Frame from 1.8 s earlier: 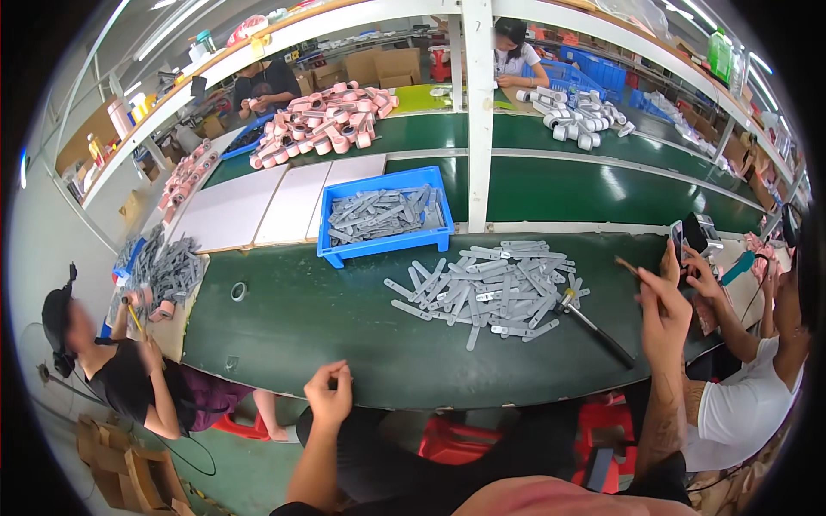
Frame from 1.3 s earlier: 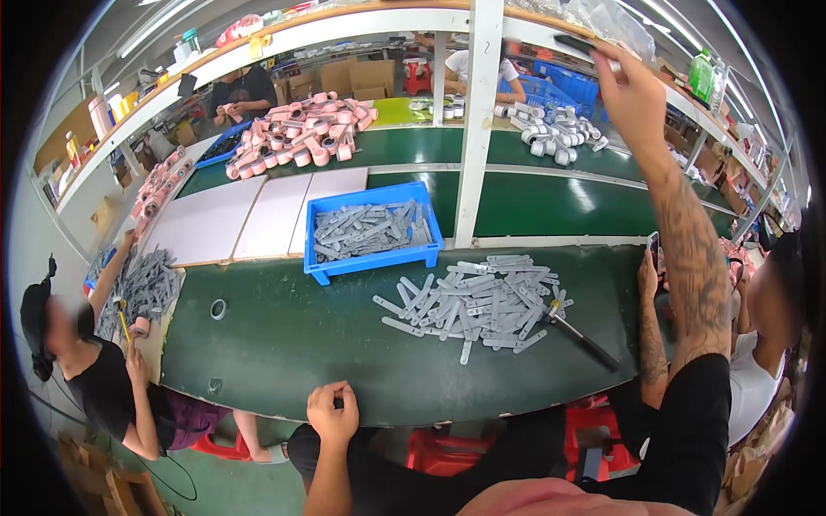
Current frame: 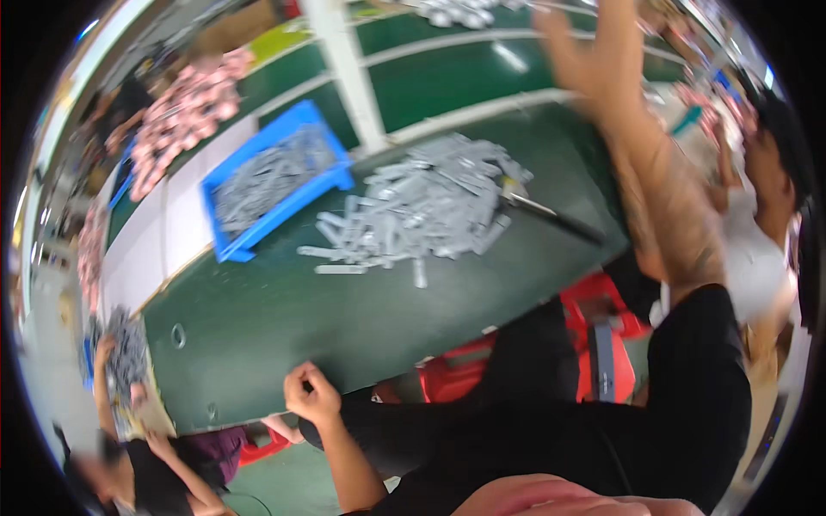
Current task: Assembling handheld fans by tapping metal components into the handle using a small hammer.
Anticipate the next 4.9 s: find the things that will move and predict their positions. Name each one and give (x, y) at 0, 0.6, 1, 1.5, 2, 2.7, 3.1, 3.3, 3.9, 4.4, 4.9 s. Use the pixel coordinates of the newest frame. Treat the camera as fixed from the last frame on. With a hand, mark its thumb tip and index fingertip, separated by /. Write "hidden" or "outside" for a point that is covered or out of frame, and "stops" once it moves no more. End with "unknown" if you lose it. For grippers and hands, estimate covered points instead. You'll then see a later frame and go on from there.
small hammer with yellow and black head: (551, 215) (575, 205) (559, 240) (558, 243) (567, 245) (542, 251) (556, 248) (555, 247) (543, 251) (536, 239) (541, 216)
gray handle cover strip: hidden hidden hidden hidden hidden hidden hidden hidden hidden (358, 257) (378, 310)
left hand: (306, 368)/(308, 367) (426, 304)/(415, 285) (386, 269)/(383, 263) (364, 232)/(358, 230) (361, 238)/(358, 234) (370, 238)/(364, 230) (408, 272)/(423, 254) (431, 283)/(436, 268) (423, 268)/(421, 259) (374, 247)/(371, 245) (379, 319)/(373, 313)
right hand: outside (585, 226)/(591, 217) (567, 234)/(582, 241) (565, 236)/(580, 243) (571, 237)/(586, 244) (557, 244)/(568, 248) (569, 243)/(574, 246) (565, 239)/(578, 246) (559, 246)/(568, 250) (553, 237)/(562, 240) (560, 224)/(564, 221)

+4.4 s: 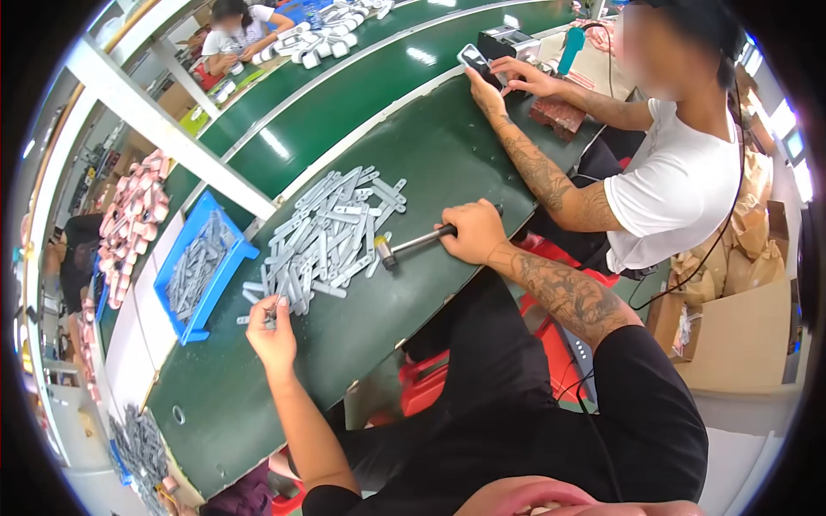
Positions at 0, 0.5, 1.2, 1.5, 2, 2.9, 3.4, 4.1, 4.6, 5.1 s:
small hammer with yellow and black head: (425, 239) (422, 216) (420, 221) (420, 218) (418, 216) (418, 213) (362, 226) (363, 248) (443, 193) (416, 198)
gray handle cover strip: (271, 313) (304, 354) (290, 351) (296, 349) (297, 348) (288, 351) (330, 374) (406, 394) (485, 226) hidden
left hand: (281, 301)/(279, 300) (307, 362)/(302, 358) (294, 358)/(292, 357) (298, 360)/(294, 359) (298, 359)/(295, 358) (293, 359)/(286, 356) (330, 379)/(329, 374) (405, 383)/(414, 368) (485, 245)/(485, 226) (492, 222)/(489, 213)
right hand: (441, 229)/(451, 229) (442, 215)/(448, 210) (437, 219)/(448, 215) (437, 216)/(448, 214) (436, 215)/(447, 212) (433, 219)/(442, 209) (370, 229)/(380, 220) (379, 245)/(381, 225) (454, 202)/(471, 189) (433, 204)/(444, 186)

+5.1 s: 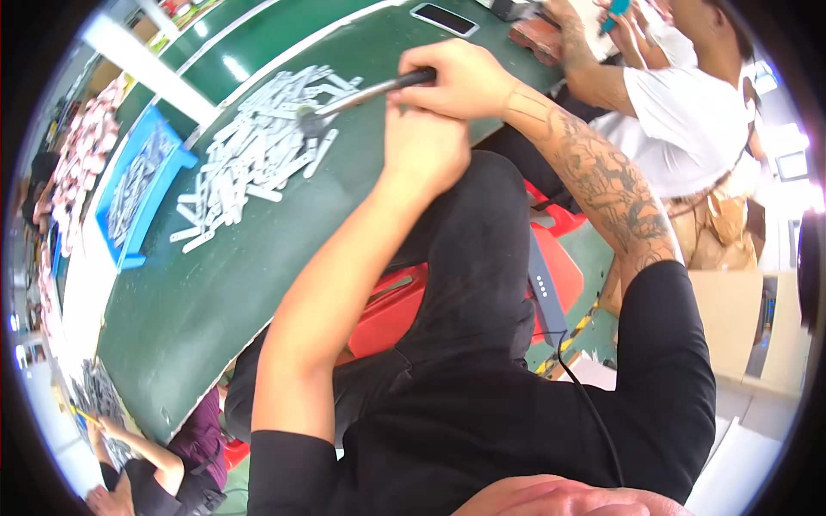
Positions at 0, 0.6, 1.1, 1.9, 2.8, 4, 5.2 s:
small hammer with yellow and black head: (377, 90) (373, 82) (377, 169) (323, 205) hidden (328, 232) (326, 235)
gray handle cover strip: hidden hidden (378, 281) (363, 292) (360, 293) hidden hidden
left hand: (463, 128)/(460, 119) (517, 275)/(526, 265) (379, 294)/(380, 294) (369, 298)/(367, 296) (364, 295)/(362, 296) (357, 300)/(361, 297) (355, 310)/(358, 309)
right hand: (395, 98)/(411, 81) (389, 85)/(406, 84) (390, 167)/(402, 154) (337, 203)/(350, 186) unknown

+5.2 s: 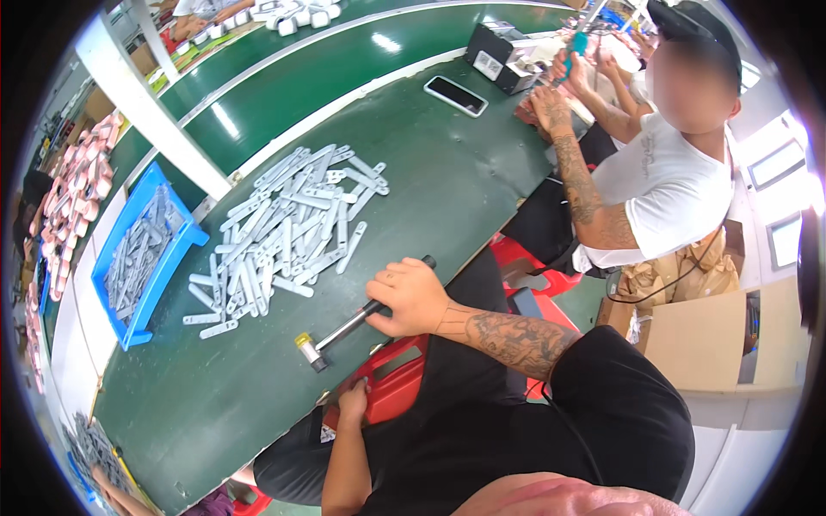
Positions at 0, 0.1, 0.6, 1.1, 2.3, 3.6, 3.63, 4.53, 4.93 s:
small hammer with yellow and black head: (351, 324) (349, 325) (349, 326) (348, 326) (351, 322) (388, 187) (399, 192) (441, 230) (441, 228)
gray handle cover strip: hidden hidden hidden hidden hidden (303, 350) (303, 343) (368, 284) (368, 274)
left hand: (361, 380)/(364, 379) (360, 381)/(363, 380) (359, 380)/(364, 378) (358, 380)/(361, 374) (359, 381)/(362, 378) (307, 348)/(298, 331) (307, 344)/(299, 326) (394, 289)/(366, 258) (393, 266)/(360, 235)
right hand: (372, 314)/(378, 298) (370, 314)/(376, 298) (371, 314)/(378, 298) (371, 316)/(375, 296) (373, 316)/(376, 295) (408, 190)/(399, 168) (420, 191)/(414, 172) (449, 208)/(469, 207) (448, 204)/(470, 207)

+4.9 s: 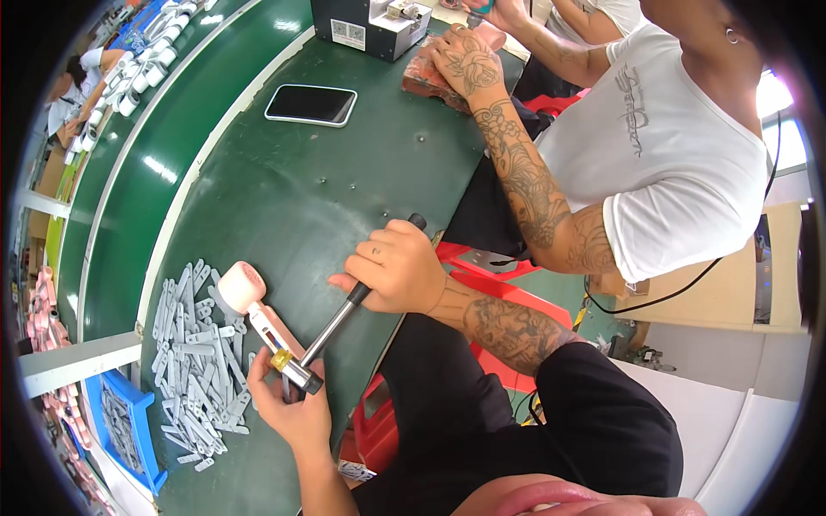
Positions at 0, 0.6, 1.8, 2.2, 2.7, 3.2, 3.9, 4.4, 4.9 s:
small hammer with yellow and black head: (337, 321) (345, 306) (360, 277) (348, 288) (334, 294) (336, 271) (352, 379) (352, 372) (361, 371)
pink handheld fan: (263, 320) (310, 379) (301, 397) (304, 397) (298, 399) (300, 391) (315, 377) stops
gray handle cover strip: (288, 388) (296, 431) (289, 421) (293, 422) (287, 424) (287, 417) (299, 409) (298, 410) (293, 414)
left hand: (311, 365)/(263, 349) (301, 420)/(283, 406) (297, 414)/(286, 408) (299, 413)/(289, 409) (293, 414)/(282, 407) (293, 408)/(284, 408) (302, 404)/(296, 406) (301, 402)/(295, 406) (304, 420)/(275, 414)
right hand: (339, 280)/(367, 274) (344, 259)/(362, 255) (345, 247)/(366, 241) (345, 251)/(368, 246) (341, 255)/(366, 252) (350, 248)/(375, 248) (410, 391)/(361, 375) (414, 388)/(367, 369) (409, 397)/(371, 370)

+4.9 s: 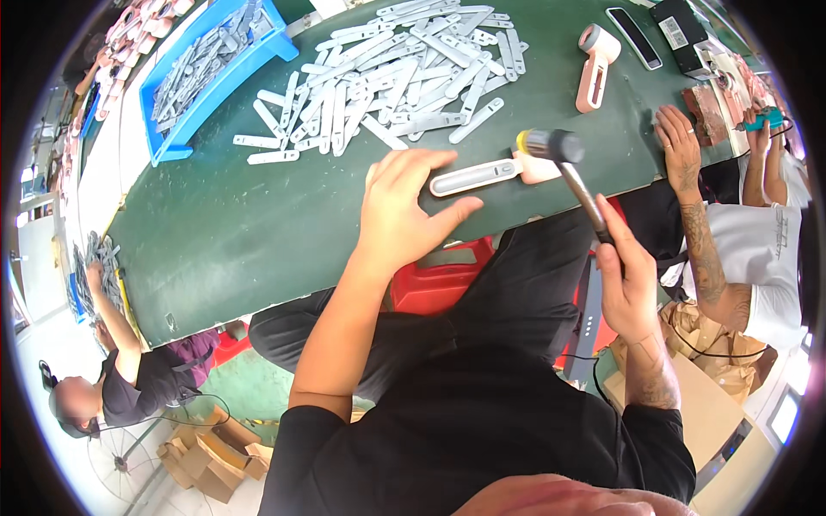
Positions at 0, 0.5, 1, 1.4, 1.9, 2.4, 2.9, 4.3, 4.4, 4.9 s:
small hammer with yellow and black head: (583, 196) (533, 203) (608, 142) (563, 143) (564, 160) (558, 145) (562, 139) (538, 113) (520, 125) (480, 127)
pink handheld fan: (503, 170) (487, 177) (506, 171) (504, 178) (479, 185) (499, 177) (491, 183) (192, 244) stops
pink handheld fan: (596, 64) (596, 64) (596, 64) (596, 64) (596, 64) (596, 64) (596, 64) (531, 151) (512, 165) (489, 171)
gray handle cover strip: (472, 178) (462, 183) (464, 179) (440, 191) (411, 206) (432, 194) (440, 192) hidden hidden hidden
gray handle cover strip: hidden hidden hidden hidden hidden hidden hidden (435, 123) (430, 122) (461, 173)
left hand: (471, 194)/(456, 163) (465, 199)/(451, 180) (446, 195)/(427, 151) (412, 191)/(404, 175) (384, 196)/(385, 176) (426, 201)/(425, 181) (432, 208)/(429, 191) (426, 144)/(426, 132) (426, 138)/(426, 128) (448, 176)/(457, 163)
right hand: (598, 246)/(594, 202) (571, 245)/(559, 207) (603, 165)/(614, 150) (591, 131)/(615, 150) (578, 140)/(612, 157) (579, 130)/(608, 147) (582, 128)/(604, 143) (543, 137)/(555, 119) (522, 148)/(534, 130) (493, 154)/(509, 132)

